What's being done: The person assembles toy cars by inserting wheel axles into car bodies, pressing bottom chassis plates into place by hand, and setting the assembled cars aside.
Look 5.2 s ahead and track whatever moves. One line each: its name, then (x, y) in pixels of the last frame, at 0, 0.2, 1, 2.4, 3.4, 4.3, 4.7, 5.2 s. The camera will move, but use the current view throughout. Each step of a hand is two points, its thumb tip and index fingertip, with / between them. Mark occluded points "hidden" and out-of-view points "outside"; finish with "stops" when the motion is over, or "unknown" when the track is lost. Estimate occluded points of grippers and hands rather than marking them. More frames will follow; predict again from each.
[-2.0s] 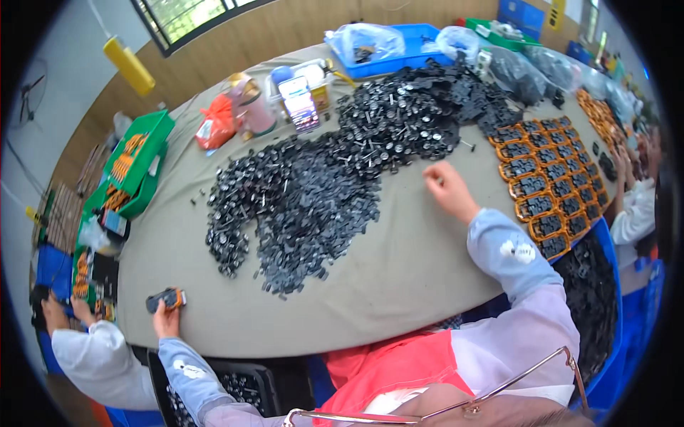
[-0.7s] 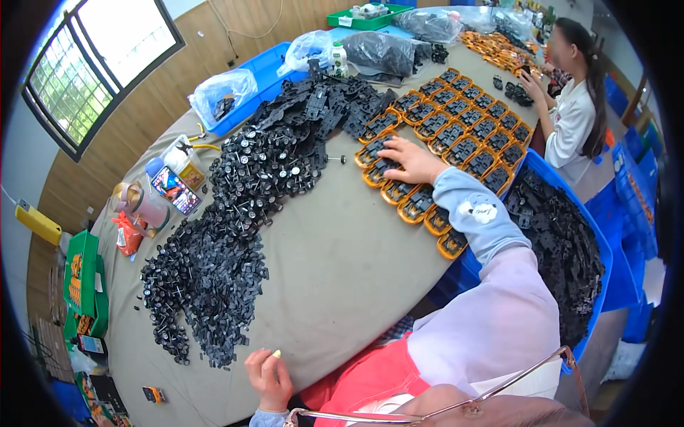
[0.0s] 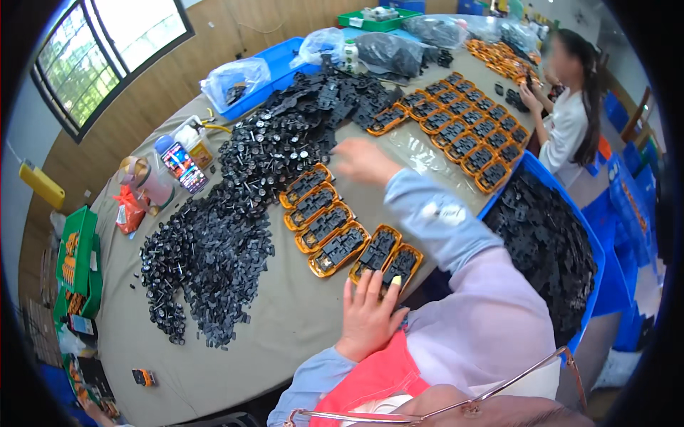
orange toy car: (401, 268) (400, 271) (377, 288) (306, 315) (310, 324) (308, 312) stops
orange toy car: (376, 252) (375, 256) (364, 264) (379, 253) stops
orange toy car: (387, 118) (383, 124) (349, 178) stops
axle with black wheels: hidden hidden hidden hidden hidden (278, 131) (289, 192) (312, 275)
left hand: (405, 310)/(400, 283) (400, 302)/(400, 279) (369, 319)/(364, 299) (264, 333)/(266, 324) (297, 358)/(300, 348) (184, 303)/(181, 304) (186, 310)/(184, 311) (150, 321)/(154, 324)
right hand: (338, 168)/(336, 152) (391, 131)/(382, 119) (391, 265)/(370, 249) (329, 317)/(300, 306) (330, 321)/(300, 321) (274, 120)/(277, 122) (295, 192)/(292, 188) (325, 283)/(320, 275)

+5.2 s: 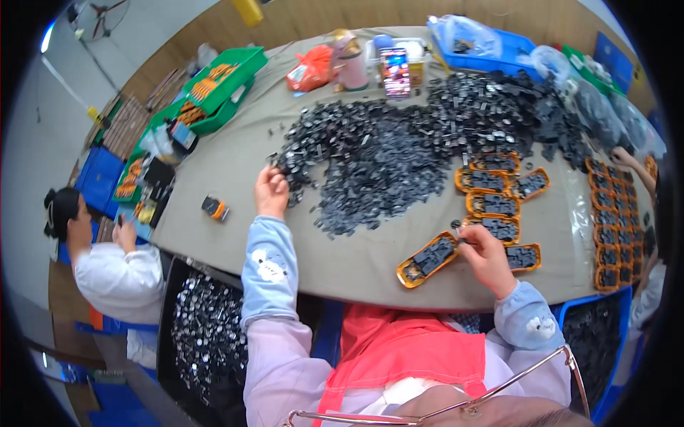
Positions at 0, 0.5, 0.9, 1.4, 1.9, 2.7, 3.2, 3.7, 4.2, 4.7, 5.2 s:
orange toy car: (430, 259) (430, 259) (428, 261) (425, 260) (426, 263) (422, 266) (430, 261) (417, 263) (421, 264) (416, 261) (421, 257)
axle with black wheels: (458, 233) (460, 246) (455, 256) (446, 254) (444, 259) (443, 263) (438, 263) (433, 264) (436, 267) (431, 261) hidden
axle with black wheels: (274, 169) (330, 239) (404, 263) (405, 265) (404, 267) (401, 266) (398, 264) (396, 262) (398, 263) (392, 261) hidden
black chassis plate: hidden hidden hidden hidden hidden hidden hidden hidden (568, 164) (558, 206) (420, 252)
left hand: (271, 165)/(271, 170) (334, 253)/(331, 246) (402, 281)/(408, 252) (399, 278)/(409, 248) (401, 280)/(412, 248) (380, 276)/(393, 269) (408, 281)/(416, 243) (396, 282)/(402, 245) (402, 283)/(406, 246) (393, 278)/(396, 241) (405, 277)/(403, 234)
right hand: (463, 247)/(464, 237) (464, 262)/(464, 252) (461, 274)/(460, 263) (454, 274)/(453, 263) (449, 275)/(441, 242) (442, 283)/(433, 244) (445, 277)/(440, 236) (557, 170)/(559, 168) (571, 178)/(576, 169) (555, 223)/(564, 219) (449, 273)/(441, 254)

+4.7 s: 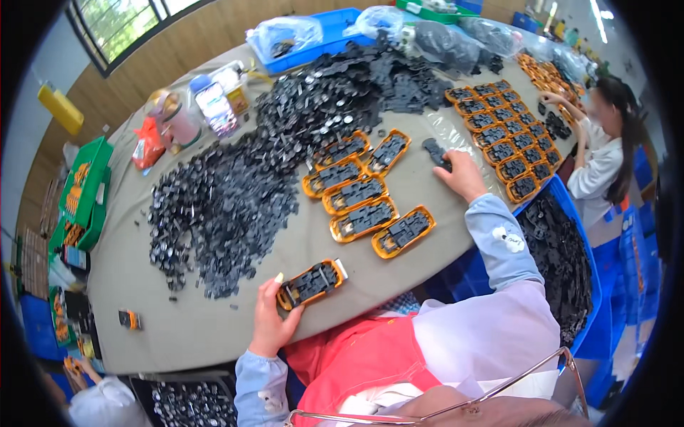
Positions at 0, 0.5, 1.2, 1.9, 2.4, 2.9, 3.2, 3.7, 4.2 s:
orange toy car: (310, 285) (302, 287) (305, 283) (325, 286) (225, 319) (132, 328) stops
orange toy car: (404, 233) (404, 233) (404, 233) (404, 233) (404, 233) (398, 237) (406, 246) (328, 285) (311, 288)
black chassis plate: (436, 154) (297, 288) (302, 283) (322, 285) (220, 321) (130, 327) stops
left hand: (301, 308)/(281, 277) (311, 303)/(283, 268) (318, 303)/(305, 277) (325, 310)/(324, 292) (227, 314)/(233, 298) (127, 328)/(132, 324) (201, 316)/(200, 315) (244, 301)/(241, 298) (283, 315)/(285, 304)
right hand: (441, 169)/(449, 161) (344, 285)/(323, 273) (345, 285)/(321, 253) (342, 277)/(341, 269) (305, 296)/(293, 285) (405, 235)/(392, 223) (422, 253)/(405, 238) (351, 288)/(326, 278) (334, 287)/(311, 281)

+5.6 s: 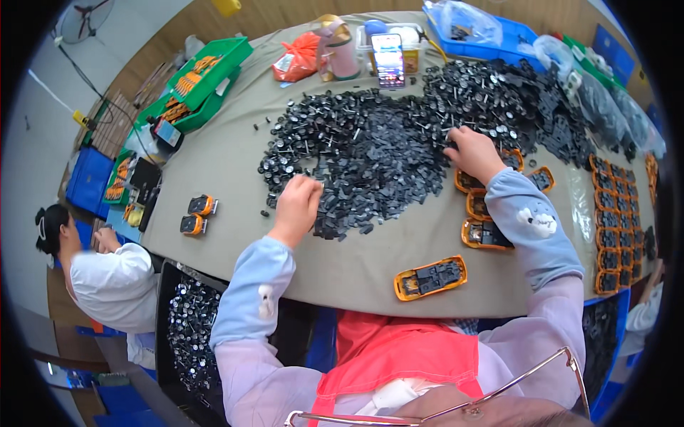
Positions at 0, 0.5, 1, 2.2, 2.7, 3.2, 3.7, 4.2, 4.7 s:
orange toy car: (431, 279) (431, 279) (431, 279) (428, 280) (427, 281) (425, 283) (414, 272) (416, 273) (408, 273)
axle with black wheels: hidden (467, 125) (462, 252) (449, 276) (447, 279) (435, 274) (424, 270) stops
axle with black wheels: hidden hidden (348, 248) (408, 282) (404, 283) (395, 279) (387, 275) (392, 277) (387, 274)
black chassis plate: hidden hidden hidden hidden hidden hidden (566, 147) (568, 174) (557, 211)
left hand: (320, 191)/(319, 190) (348, 146)/(350, 143) (344, 263)/(341, 256) (405, 298)/(411, 265) (387, 297)/(395, 286) (397, 307)/(407, 264) (384, 294)/(388, 256) (391, 291)/(394, 256) (386, 288)/(387, 252)
right hand: (451, 148)/(456, 144) (468, 131)/(467, 132) (479, 266)/(477, 256) (456, 294)/(442, 260) (454, 297)/(438, 261) (453, 296)/(437, 265) (559, 155)/(564, 139) (577, 192)/(579, 186) (559, 228)/(566, 219)

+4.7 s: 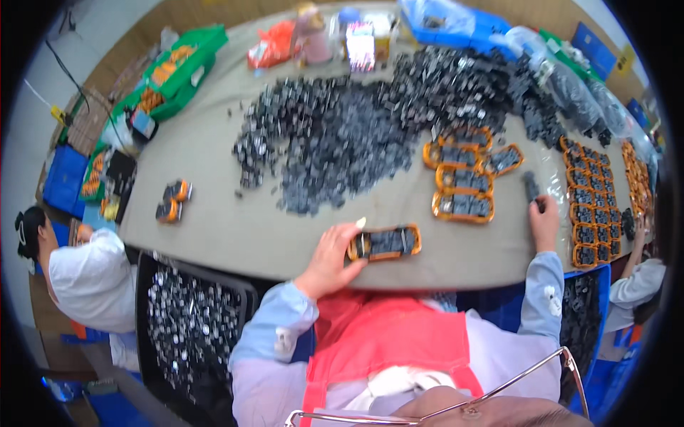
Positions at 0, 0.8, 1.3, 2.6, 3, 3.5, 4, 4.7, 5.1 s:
orange toy car: (385, 243) (382, 246) (393, 243) (187, 247) (171, 212) stops
orange toy car: (463, 207) (463, 207) (463, 207) (463, 207) (463, 207) (462, 215) (429, 239) (416, 237) (411, 239)
black chassis plate: (532, 189) (379, 245) (393, 242) (183, 246) (167, 211) stops
small flat dark gray piece: hidden hidden hidden hidden hidden hidden (343, 227) (355, 238) (365, 241)
left hand: (363, 261)/(363, 224) (371, 266)/(368, 223) (383, 263)/(387, 243) (187, 244)/(196, 238) (170, 209)/(178, 210) (311, 222)/(312, 217) (337, 228)/(334, 222) (340, 241)/(352, 237) (356, 245)/(364, 237)
right hand: (535, 207)/(542, 198) (407, 257)/(393, 244) (416, 263)/(407, 221) (397, 242)/(391, 236) (431, 245)/(425, 236) (476, 233)/(473, 209) (446, 259)/(441, 232) (439, 252)/(429, 229) (433, 250)/(421, 230)

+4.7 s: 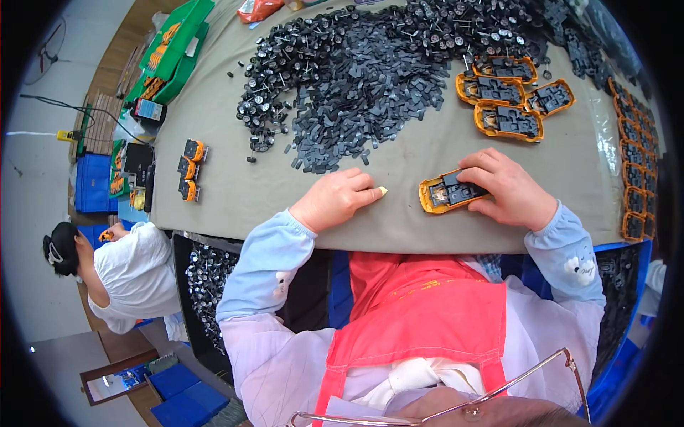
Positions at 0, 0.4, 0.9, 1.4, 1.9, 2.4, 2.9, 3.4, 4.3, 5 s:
orange toy car: (452, 191) (446, 193) (443, 195) (437, 204) (452, 196) (452, 196) (452, 196) (452, 196) (446, 197) (433, 200)
axle with black wheels: hidden hidden hidden hidden hidden (455, 15) (482, 144) (496, 162) (473, 191) (456, 197)
axle with black wheels: hidden hidden hidden hidden hidden hidden hidden (339, 183) (423, 200) (409, 204)
left hand: (365, 198)/(379, 192) (383, 202)/(392, 193) (404, 214)/(417, 207) (397, 229)/(410, 222) (297, 154)/(295, 153) (300, 105)/(302, 103) (269, 98)/(268, 96) (337, 191)/(327, 178) (419, 221)/(427, 180) (405, 221)/(409, 183)
right hand: (478, 208)/(466, 181) (472, 206)/(457, 183) (470, 207)/(451, 184) (465, 212)/(454, 192) (462, 49)/(464, 41) (463, 4)/(459, 3) (490, 158)/(487, 150) (499, 181)/(499, 172) (483, 211)/(482, 198) (575, 109)/(573, 100)

